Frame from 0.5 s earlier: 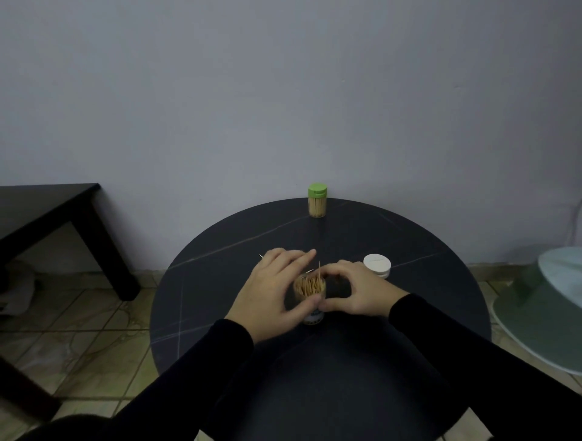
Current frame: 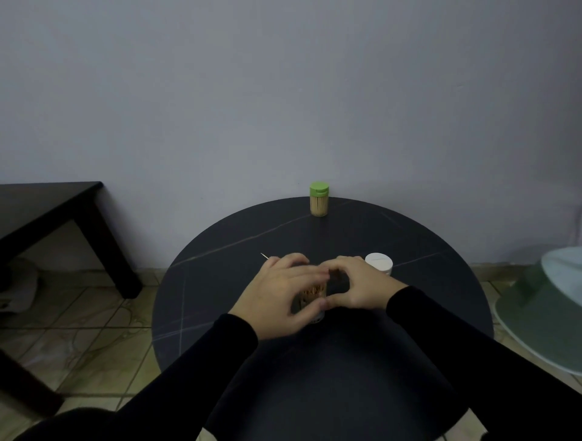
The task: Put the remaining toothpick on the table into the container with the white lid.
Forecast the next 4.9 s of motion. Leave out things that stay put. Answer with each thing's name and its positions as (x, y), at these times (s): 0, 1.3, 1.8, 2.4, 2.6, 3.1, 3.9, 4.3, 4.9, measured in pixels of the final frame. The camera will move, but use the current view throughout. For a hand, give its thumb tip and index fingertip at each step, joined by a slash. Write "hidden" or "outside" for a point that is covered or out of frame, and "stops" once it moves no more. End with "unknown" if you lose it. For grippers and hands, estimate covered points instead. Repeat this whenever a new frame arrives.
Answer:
clear toothpick container with label: (313, 300) (313, 300) (313, 300) (313, 300) (313, 300) (313, 300) (313, 300) (313, 300) (357, 291)
small bunch of wooden toothpicks: (266, 257) (276, 262) (279, 259) (292, 222) (299, 223) (305, 266) hidden hidden hidden
single wooden toothpick: hidden (294, 271) (296, 262) (304, 241) (315, 241) (318, 268) hidden hidden hidden
left hand: (324, 299)/(330, 274) (271, 258)/(274, 257) (266, 252)/(266, 252) (288, 230)/(294, 207) (298, 232)/(305, 210) (310, 273)/(311, 252) (302, 298)/(313, 263) (318, 299)/(322, 277) (332, 249)/(344, 233)
right hand: (312, 304)/(307, 276) (297, 261)/(296, 264) (302, 256)/(297, 256) (313, 241)/(290, 224) (322, 243)/(300, 227) (313, 274)/(311, 256) (310, 312)/(307, 257) (311, 298)/(310, 271) (350, 299)/(355, 275)

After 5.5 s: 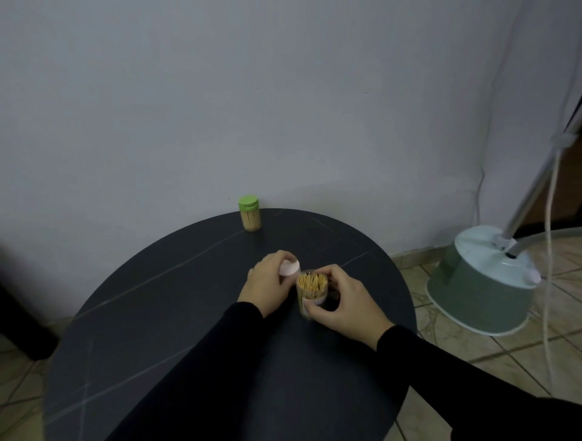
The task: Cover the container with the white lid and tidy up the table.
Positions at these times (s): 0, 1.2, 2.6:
clear toothpick container with label: (312, 295) (254, 301) (230, 265)
white round lid: (288, 267) (248, 282) (224, 249)
left hand: (297, 273)/(297, 260) (260, 301)/(257, 271) (237, 265)/(218, 249)
right hand: (304, 304)/(310, 279) (247, 316)/(251, 284) (251, 252)/(255, 233)

